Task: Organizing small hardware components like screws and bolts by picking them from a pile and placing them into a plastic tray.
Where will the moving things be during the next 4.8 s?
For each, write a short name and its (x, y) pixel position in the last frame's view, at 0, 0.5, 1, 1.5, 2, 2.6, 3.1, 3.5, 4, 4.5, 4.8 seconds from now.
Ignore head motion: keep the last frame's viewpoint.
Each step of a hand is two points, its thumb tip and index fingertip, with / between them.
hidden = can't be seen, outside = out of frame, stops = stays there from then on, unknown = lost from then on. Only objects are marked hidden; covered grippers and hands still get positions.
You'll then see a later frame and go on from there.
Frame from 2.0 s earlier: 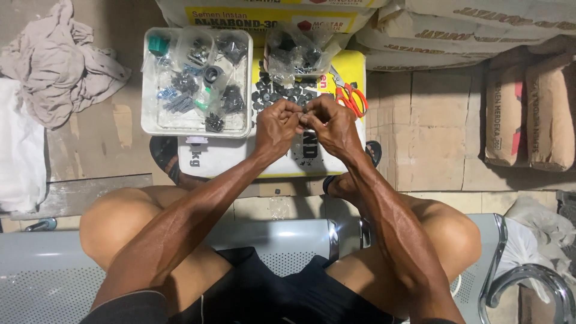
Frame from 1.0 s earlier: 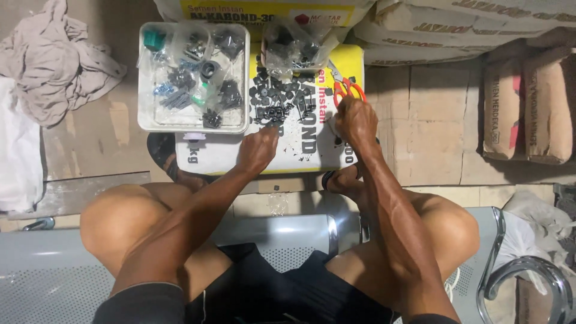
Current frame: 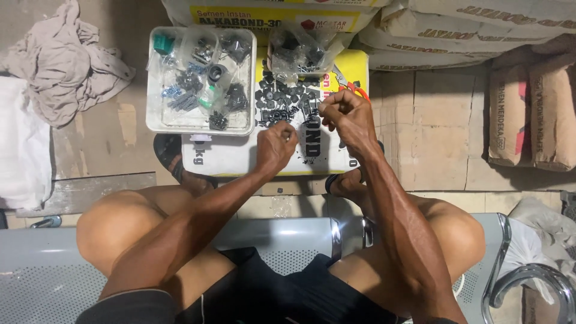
small black round part: (319, 108) (305, 110) (307, 107) hidden hidden hidden hidden hidden hidden hidden hidden
small black round part: hidden hidden hidden hidden hidden (316, 97) (319, 100) (319, 102) (319, 109) hidden hidden
left hand: (295, 135)/(297, 135) (294, 105)/(295, 101) (299, 113)/(304, 110) (295, 132)/(299, 127) (296, 138)/(287, 146) (306, 105)/(311, 86) (305, 102)/(307, 104) (310, 104)/(315, 109) (313, 108)/(314, 104) (295, 135)/(293, 139) (286, 139)/(288, 137)
right hand: (322, 108)/(323, 104) (312, 117)/(308, 107) (306, 115)/(306, 104) (303, 121)/(304, 119) (320, 127)/(315, 111) (322, 98)/(321, 92) (325, 102)/(325, 96) (322, 104)/(322, 102) (319, 118)/(322, 111) (342, 148)/(344, 142) (349, 149)/(351, 142)

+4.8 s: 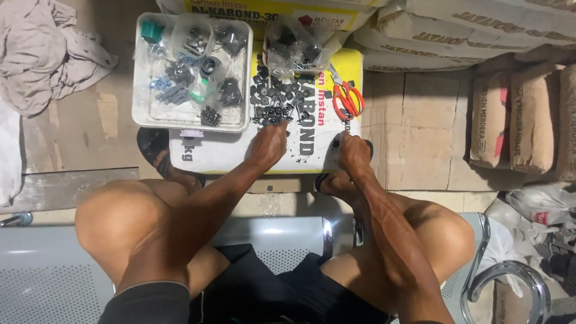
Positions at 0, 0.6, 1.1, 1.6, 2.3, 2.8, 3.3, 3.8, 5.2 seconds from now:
small black round part: hidden hidden hidden (329, 96) (317, 105) (315, 105) hidden hidden hidden
left hand: (280, 136)/(283, 133) (282, 135)/(283, 128) (278, 143)/(279, 139) (312, 102)/(318, 98) (307, 105)/(312, 111) (309, 100)/(310, 98) (285, 133)/(284, 136) (278, 135)/(280, 129) (312, 107)/(312, 106)
right hand: (343, 148)/(344, 141) (327, 139)/(335, 135) (312, 118)/(308, 115) (333, 99)/(329, 93) (320, 111)/(318, 107) (314, 112)/(318, 105) (327, 144)/(329, 139) (304, 127)/(305, 118) (322, 110)/(319, 108)

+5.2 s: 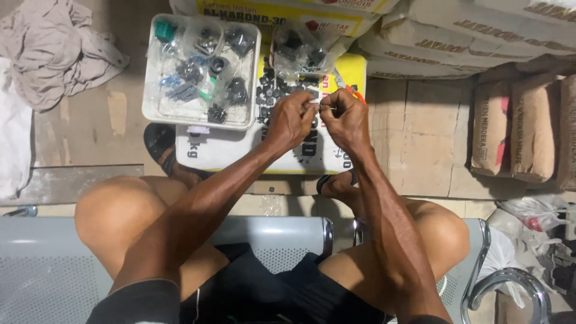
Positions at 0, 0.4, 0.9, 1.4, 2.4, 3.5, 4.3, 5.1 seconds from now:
small black round part: (321, 106) (313, 115) hidden hidden hidden hidden hidden hidden
left hand: (316, 107)/(317, 105) (307, 110)/(309, 113) (300, 124)/(300, 125) (297, 128)/(297, 130) (294, 109)/(298, 110) (287, 118)/(290, 122) (307, 109)/(307, 102) (306, 104)/(308, 107)
right hand: (326, 110)/(323, 108) (317, 118)/(319, 118) (333, 141)/(332, 139) (345, 130)/(354, 129) (313, 119)/(313, 111) (311, 121)/(313, 116) (315, 110)/(312, 100) (315, 114)/(318, 108)

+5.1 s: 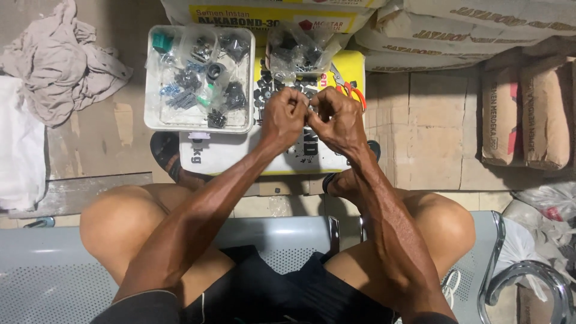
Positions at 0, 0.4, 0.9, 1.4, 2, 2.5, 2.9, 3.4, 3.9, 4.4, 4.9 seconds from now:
small black round part: hidden hidden hidden hidden (316, 107) (326, 103) (323, 113) (317, 96) (317, 99) (308, 93) hidden
left hand: (301, 101)/(304, 104) (288, 130)/(283, 135) (278, 131)/(281, 135) (288, 130)/(286, 133) (301, 108)/(310, 99) (306, 102)/(311, 108) (308, 110)/(312, 118) (310, 97)/(309, 94) (318, 96)/(316, 94) (305, 81)/(298, 79) (294, 70)/(289, 78)
right hand: (310, 110)/(313, 104) (335, 132)/(332, 126) (308, 124)/(307, 121) (289, 131)/(291, 129) (320, 104)/(319, 101) (329, 111)/(331, 101) (329, 118)/(325, 112) (320, 100)/(323, 93) (311, 99)/(318, 90) (309, 97)/(315, 95) (296, 127)/(300, 122)

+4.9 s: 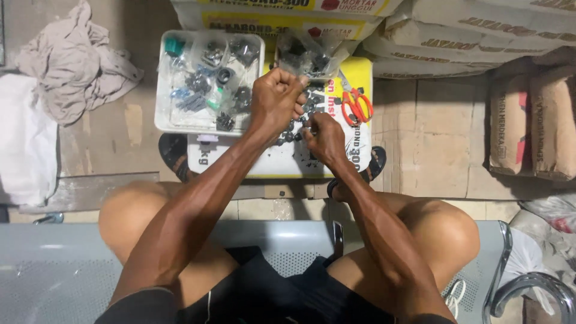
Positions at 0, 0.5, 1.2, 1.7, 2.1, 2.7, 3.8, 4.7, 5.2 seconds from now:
left hand: (304, 78)/(299, 85) (302, 101)/(300, 103) (304, 114)/(305, 116) (303, 120)/(298, 129) (297, 117)/(293, 124) (318, 101)/(320, 101) (294, 133)/(293, 131) (294, 124)/(294, 129) (323, 109)/(324, 104)
right hand: (304, 133)/(308, 128) (312, 112)/(312, 106) (310, 136)/(308, 134) (332, 148)/(333, 141) (318, 124)/(317, 117) (326, 104)/(322, 99) (336, 148)/(337, 143) (309, 112)/(307, 112) (333, 105)/(331, 105)

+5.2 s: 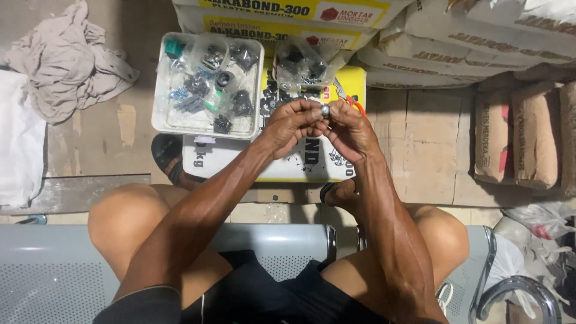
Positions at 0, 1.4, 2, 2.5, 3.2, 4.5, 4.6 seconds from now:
left hand: (321, 112)/(321, 107) (291, 138)/(290, 142) (286, 134)/(288, 139) (319, 119)/(321, 120) (315, 115)/(318, 121) (292, 132)/(293, 130) (289, 142)/(287, 143)
right hand: (330, 108)/(328, 109) (331, 145)/(325, 144) (297, 129)/(299, 125) (342, 119)/(336, 113) (328, 118)/(326, 111) (327, 145)/(325, 139) (316, 138)/(319, 134)

